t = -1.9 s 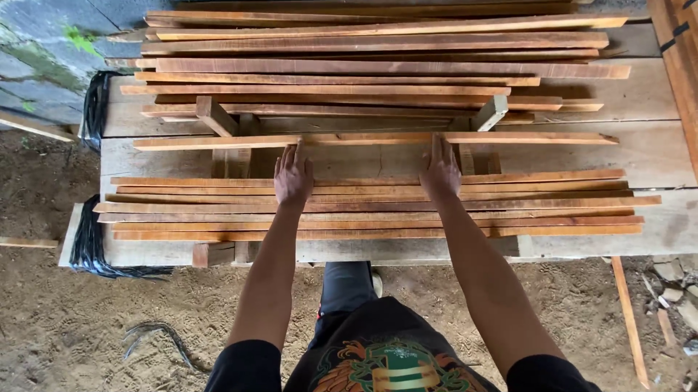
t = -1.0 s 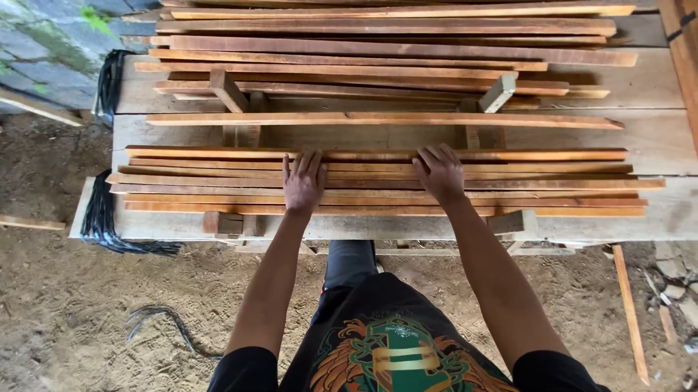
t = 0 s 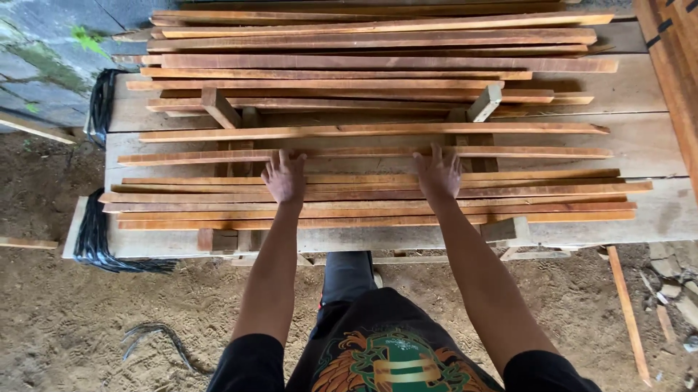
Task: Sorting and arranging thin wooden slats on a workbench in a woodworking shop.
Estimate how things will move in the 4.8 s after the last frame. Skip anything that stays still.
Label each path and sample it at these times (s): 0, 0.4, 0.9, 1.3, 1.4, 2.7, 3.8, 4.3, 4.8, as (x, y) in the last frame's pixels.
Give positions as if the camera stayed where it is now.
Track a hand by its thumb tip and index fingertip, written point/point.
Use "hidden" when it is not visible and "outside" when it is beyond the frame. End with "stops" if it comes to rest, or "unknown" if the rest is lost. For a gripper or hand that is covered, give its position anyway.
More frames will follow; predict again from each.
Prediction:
thin wooden slat: (365, 152) (366, 134) stops
thin wooden slat: (371, 179) (371, 179) (371, 179) (372, 177) (369, 177) (368, 143) stops
thin wooden slat: (369, 187) (369, 187) (369, 187) (369, 187) (369, 187) (369, 187) (371, 169) (368, 160) (366, 149)
left hand: (308, 156)/(289, 156) (303, 154)/(295, 143) (306, 167)/(301, 160) (321, 180)/(318, 174) (320, 181)/(315, 171) (314, 173)/(306, 151) (317, 178)/(318, 168) (317, 180)/(316, 158) (319, 179)/(313, 153)
right hand: (413, 156)/(433, 143) (424, 157)/(444, 137) (401, 177)/(408, 165) (401, 173)/(413, 168) (396, 170)/(409, 164) (417, 160)/(422, 142) (397, 168)/(409, 163) (413, 163)/(420, 155) (411, 167)/(419, 155)

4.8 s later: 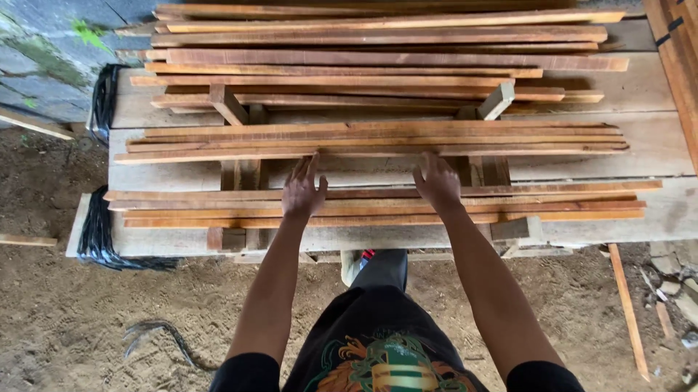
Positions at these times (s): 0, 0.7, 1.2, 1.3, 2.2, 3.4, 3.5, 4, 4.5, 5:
thin wooden slat: (383, 194) (387, 189) (380, 185) (376, 186) (374, 178) (377, 160) stops
thin wooden slat: (373, 203) (373, 203) (373, 203) (373, 203) (373, 203) (370, 202) (371, 199) (368, 190) (374, 180) (373, 169)
left hand: (322, 179)/(317, 152) (330, 189)/(329, 184) (326, 187)/(322, 179) (327, 189)/(322, 180) (328, 179)/(309, 171) (333, 199)/(332, 191) (339, 202)/(334, 191) (334, 195)/(326, 180) (325, 183)/(325, 173) (325, 184)/(320, 166)
right hand: (416, 167)/(424, 155) (396, 184)/(413, 185) (393, 189)/(402, 179) (395, 179)/(403, 178) (404, 174)/(417, 170) (385, 201)/(398, 205) (386, 193)/(401, 200) (382, 190)/(394, 182) (392, 179)/(407, 173) (395, 188)/(406, 173)

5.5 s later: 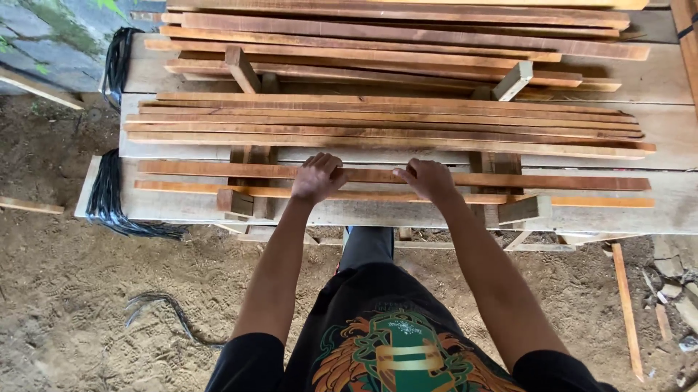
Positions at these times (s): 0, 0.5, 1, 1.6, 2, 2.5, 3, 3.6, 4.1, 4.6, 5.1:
thin wooden slat: (393, 175) (393, 174) (390, 153) stops
thin wooden slat: (393, 196) (393, 196) (393, 196) (398, 198) (392, 188) (390, 179) (394, 162) stops
left hand: (345, 171)/(339, 167) (346, 180)/(341, 167) (334, 166)/(326, 155) (330, 159)/(329, 160) (345, 196)/(332, 171) (322, 183)/(326, 168) (317, 172)/(316, 147) (319, 176)/(319, 154) (317, 175)/(316, 149) (315, 172)/(315, 146) (298, 158)/(300, 134)
right hand: (396, 173)/(412, 178) (397, 175)/(411, 168) (408, 167)/(418, 155) (402, 196)/(413, 191) (390, 181)/(409, 182) (401, 183)/(403, 169) (405, 169)/(415, 140) (404, 174)/(413, 145) (403, 172)/(409, 145) (403, 174)/(411, 140) (440, 165)/(436, 128)

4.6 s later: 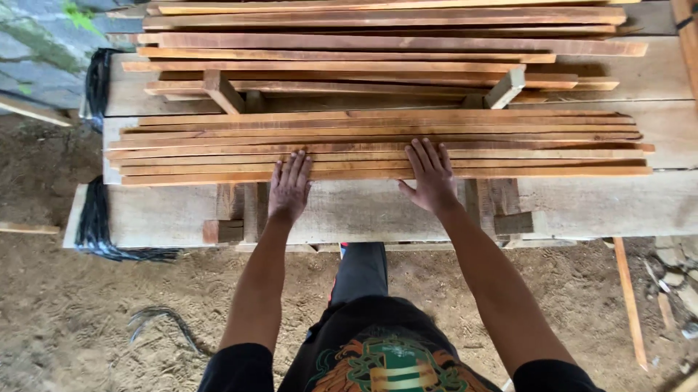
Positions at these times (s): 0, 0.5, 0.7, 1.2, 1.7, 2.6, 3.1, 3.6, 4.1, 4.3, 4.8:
thin wooden slat: (377, 156) (377, 156) (377, 156) (377, 156) (377, 156) (377, 156) (379, 154) (377, 164) (371, 192) (375, 193) (373, 187)
thin wooden slat: (384, 166) (384, 166) (384, 166) (384, 166) (382, 169) (385, 198) stops
thin wooden slat: (386, 174) (387, 171) (385, 184) (385, 210) stops
left hand: (310, 182)/(309, 156) (293, 167)/(294, 144) (288, 179)/(290, 156) (294, 216)/(292, 188) (300, 177)/(292, 163) (300, 169)/(290, 176) (300, 168)/(288, 157) (303, 168)/(299, 156) (309, 176)/(300, 182) (314, 183)/(309, 183) (322, 194)/(317, 192)
right hand: (399, 181)/(406, 147) (438, 170)/(432, 134) (435, 178)/(430, 147) (418, 219)/(423, 178) (432, 181)/(441, 160) (435, 171)/(450, 180) (438, 169)/(447, 154) (441, 166)/(445, 155) (436, 177)/(449, 187) (433, 180)/(447, 182) (432, 183)/(447, 191)

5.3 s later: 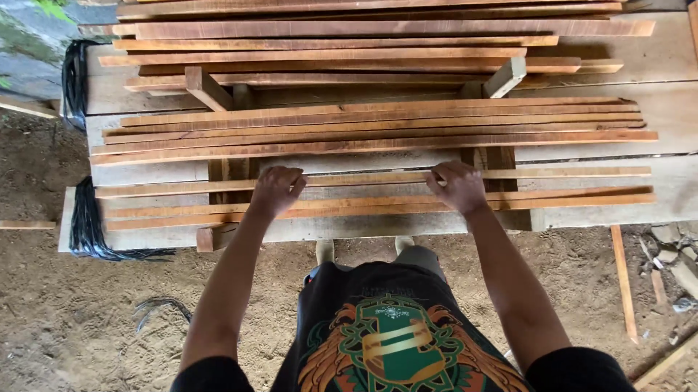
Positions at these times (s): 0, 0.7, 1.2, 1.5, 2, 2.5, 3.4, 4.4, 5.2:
thin wooden slat: (373, 124) (373, 124) (373, 124) (373, 124) (373, 124) (373, 124) (364, 125) (375, 146) (374, 164)
thin wooden slat: (368, 133) (368, 133) (368, 133) (368, 133) (375, 131) (371, 137) (370, 169) stops
thin wooden slat: (374, 144) (374, 144) (377, 147) (377, 164) (374, 176) stops
left hand: (305, 180)/(303, 176) (298, 153)/(287, 169) (301, 161)/(290, 148) (302, 171)/(291, 164) (293, 140)/(290, 138) (289, 150)/(281, 134) (285, 138)/(277, 131) (291, 139)/(288, 144) (285, 135)/(271, 126)
right hand: (429, 173)/(436, 177) (438, 143)/(448, 157) (436, 149)/(442, 140) (433, 168)/(442, 158) (438, 135)/(446, 128) (433, 143)/(441, 126) (436, 134)/(443, 123) (435, 137)/(446, 144) (434, 129)/(443, 111)

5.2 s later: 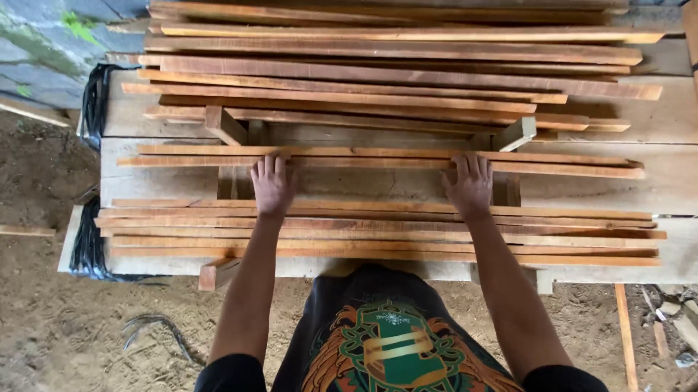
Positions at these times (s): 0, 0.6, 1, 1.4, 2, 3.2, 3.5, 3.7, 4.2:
thin wooden slat: (381, 162) (378, 168) (373, 148) (377, 143) (379, 159) stops
thin wooden slat: (382, 206) (382, 206) (382, 206) (382, 206) (382, 191) (383, 164) stops
left hand: (296, 172)/(283, 162) (295, 173)/(291, 161) (287, 154)/(284, 141) (292, 154)/(287, 137) (310, 194)/(296, 171) (302, 183)/(297, 165) (301, 183)/(298, 164) (298, 181)/(295, 172) (319, 205)/(302, 198)
right hand: (444, 175)/(454, 160) (444, 174)/(449, 163) (453, 151)/(456, 143) (443, 152)/(453, 136) (436, 200)/(446, 176) (445, 188)/(455, 166) (444, 190)/(455, 168) (442, 185)/(451, 182) (429, 203)/(450, 212)

